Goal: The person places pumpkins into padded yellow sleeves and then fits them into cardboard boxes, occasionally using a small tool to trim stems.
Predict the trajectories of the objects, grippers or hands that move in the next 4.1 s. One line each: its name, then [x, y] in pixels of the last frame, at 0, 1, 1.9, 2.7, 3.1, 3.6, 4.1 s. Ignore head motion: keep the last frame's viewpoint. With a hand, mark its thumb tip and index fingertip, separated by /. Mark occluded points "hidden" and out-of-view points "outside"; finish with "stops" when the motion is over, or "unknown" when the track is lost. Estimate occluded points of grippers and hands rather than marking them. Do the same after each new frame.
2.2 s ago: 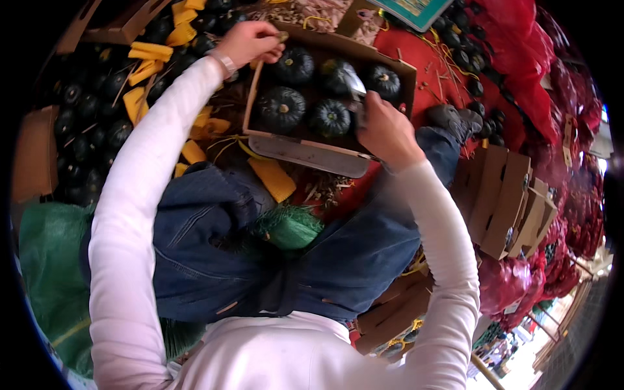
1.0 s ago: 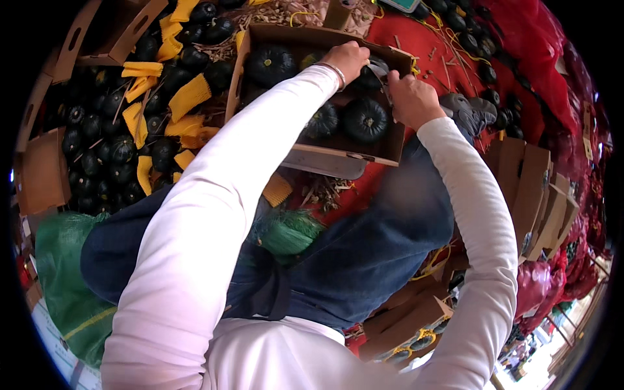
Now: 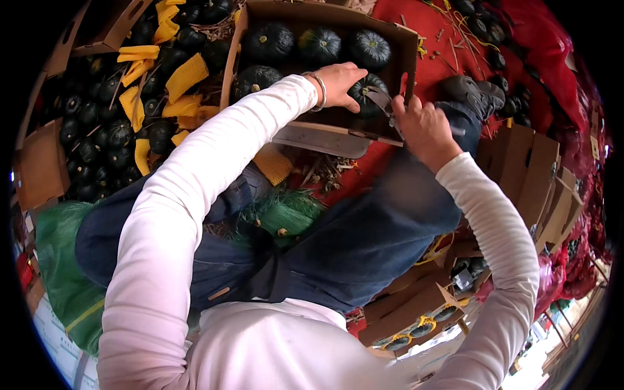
small metal shears: [383, 103] [286, 94] [288, 89] hidden hidden hidden hidden
yellow foam net sleeve: [274, 164] [274, 164] [274, 164] [280, 165] [296, 157] [247, 241] [251, 240]
left hand: [355, 111]/[366, 72] [252, 87]/[248, 81] [261, 80]/[261, 74] [263, 162]/[267, 156] [272, 169]/[280, 154] [237, 222]/[247, 215] [229, 217]/[252, 172]
right hand: [406, 121]/[403, 104] [314, 101]/[307, 84] [319, 101]/[304, 79] [320, 192]/[312, 172] [318, 184]/[322, 156] [266, 230]/[267, 216] [276, 248]/[280, 223]

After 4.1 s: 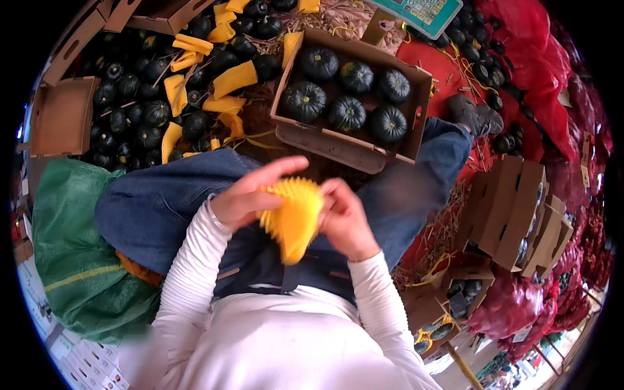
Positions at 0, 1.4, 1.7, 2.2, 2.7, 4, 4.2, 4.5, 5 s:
dark green pumpkin: [303, 101] [290, 199] [293, 186] [377, 107] [343, 111] [353, 108] stops
dark green pumpkin: [346, 114] [346, 114] [346, 114] [346, 114] [346, 114] [346, 114] [346, 114] [346, 114] [289, 145]
yellow foam net sleeve: [293, 216] [294, 198] [282, 180] [369, 104] [340, 109] [353, 108] stops
yellow foam net sleeve: [235, 79] [235, 79] [235, 79] [235, 79] [242, 79] [273, 175] [275, 183] [299, 175] [288, 135]
left hand: [285, 187]/[301, 161] [279, 209]/[276, 159] [303, 211]/[270, 147] [349, 130]/[352, 106] [227, 85]/[226, 65] [266, 168]/[267, 139] [270, 167]/[279, 141] [278, 157]/[290, 148] [255, 119]/[262, 116]
right hand: [315, 226]/[319, 208] [305, 221]/[316, 162] [287, 221]/[282, 168] [364, 124]/[381, 90] [335, 128]/[341, 94] [310, 190]/[318, 176] [304, 196]/[305, 178] [336, 161]/[328, 150] [322, 116]/[330, 113]

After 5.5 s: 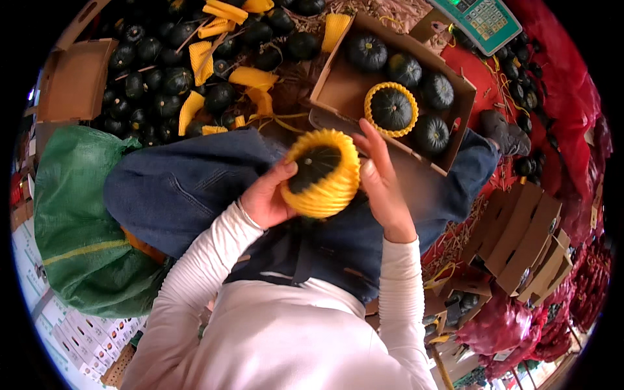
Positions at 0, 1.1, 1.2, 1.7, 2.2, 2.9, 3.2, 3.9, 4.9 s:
dark green pumpkin: [318, 171] [334, 90] [349, 87] stops
dark green pumpkin: [367, 53] [367, 53] [367, 53] [367, 53] [367, 53] [342, 88] [339, 137] [334, 167] [320, 190]
yellow foam net sleeve: [322, 174] [332, 85] [348, 88] stops
yellow foam net sleeve: [253, 78] [256, 84] [267, 73] [293, 184] [319, 173] [345, 93] [338, 132] [334, 165] [326, 181]
left hand: [301, 168]/[325, 156] [245, 82]/[251, 74] [254, 81]/[264, 68] [299, 157]/[307, 150] [301, 148]/[320, 124] [313, 53]/[323, 54] [298, 93]/[334, 96] [314, 176]/[312, 125] [313, 177]/[323, 139]
right hand: [350, 163]/[353, 129] [330, 106]/[340, 73] [351, 118]/[363, 87] [320, 176]/[322, 158] [331, 208]/[338, 186] [382, 82]/[392, 84] [380, 98]/[373, 108] [352, 188]/[358, 137] [348, 194]/[358, 167]

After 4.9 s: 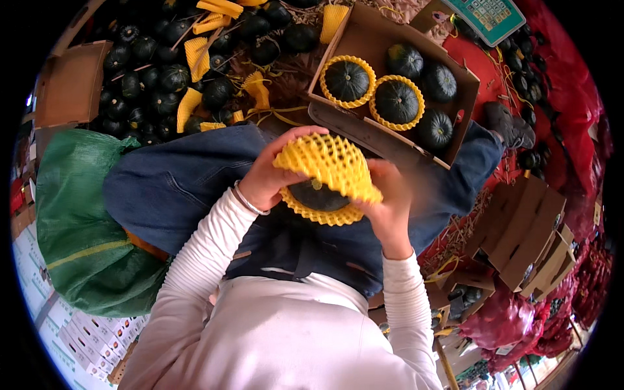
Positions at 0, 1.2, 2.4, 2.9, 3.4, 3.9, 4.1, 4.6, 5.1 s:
dark green pumpkin: [320, 185] [358, 36] [364, 41] stops
dark green pumpkin: [405, 61] [405, 61] [405, 61] [405, 61] [405, 61] [405, 61] [405, 61] [374, 98] [338, 158]
yellow foam net sleeve: [327, 175] [354, 33] [363, 42] stops
yellow foam net sleeve: [333, 22] [333, 22] [336, 17] [328, 4] [329, 156] [348, 169] [391, 160] [376, 95] [341, 166]
left hand: [312, 172]/[323, 132] [325, 66]/[320, 59] [326, 17]/[319, 6] [321, 1]/outside [316, 123]/[325, 127] [346, 147]/[358, 114] [385, 121]/[388, 115] [348, 62]/[358, 62] [320, 151]/[337, 132]
right hand: [349, 189]/[360, 161] [351, 55]/[357, 20] [410, 114]/[423, 95] [427, 108]/[430, 92] [352, 157]/[348, 139] [378, 180]/[381, 163] [446, 152]/[423, 143] [396, 96]/[409, 102] [373, 155]/[379, 122]

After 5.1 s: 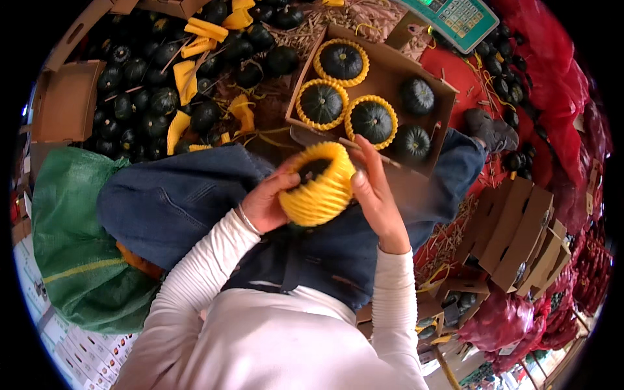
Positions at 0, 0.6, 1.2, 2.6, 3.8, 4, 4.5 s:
dark green pumpkin: [412, 143] [412, 143] [412, 143] [412, 143] [331, 201] [330, 192] [392, 172]
dark green pumpkin: [315, 177] [317, 176] [378, 80] [384, 79] stops
yellow foam net sleeve: [318, 184] [308, 172] [371, 81] [383, 79] stops
yellow foam net sleeve: [242, 113] [242, 113] [241, 106] [331, 199] [327, 198] [330, 191] [380, 168]
left hand: [298, 171]/[315, 153] [321, 203]/[298, 135] [253, 112]/[243, 111] [328, 175]/[344, 154] [315, 184]/[341, 184] [314, 205]/[309, 153] [366, 162]/[359, 122]
right hand: [348, 172]/[353, 140] [297, 217]/[306, 154] [363, 94]/[371, 60] [352, 214]/[357, 194] [373, 186]/[369, 166] [342, 222]/[358, 164] [370, 190]/[395, 148]

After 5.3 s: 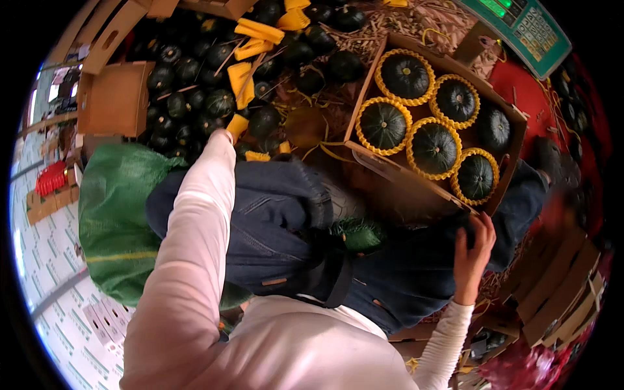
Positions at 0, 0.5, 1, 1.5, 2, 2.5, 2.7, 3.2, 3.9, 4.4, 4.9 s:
dark green pumpkin: [493, 127] [493, 127] [493, 127] [493, 127] [493, 127] [476, 167] [466, 186] [392, 245] [383, 245] [390, 258] [406, 231]
yellow foam net sleeve: [237, 127] [382, 193] [379, 230] [386, 238] [395, 235] [524, 163] [484, 179] [393, 245] [396, 248] [400, 251] [396, 242]
left hand: [239, 111]/[235, 108] [387, 162]/[397, 143] [382, 202]/[381, 203] [384, 191]/[395, 197] [396, 203]/[423, 189] [499, 138]/[494, 137] [449, 131]/[462, 135] [379, 210]/[406, 220] [381, 243]/[399, 195] [386, 226]/[383, 184] [386, 255]/[383, 191]
right hand: [463, 231]/[472, 218] [392, 177]/[409, 147] [394, 229]/[410, 211] [398, 237]/[406, 216] [404, 249]/[414, 233] [520, 133]/[525, 134] [497, 170]/[507, 176] [448, 229]/[448, 201] [410, 248]/[411, 232] [409, 258]/[428, 216] [398, 235]/[433, 204]

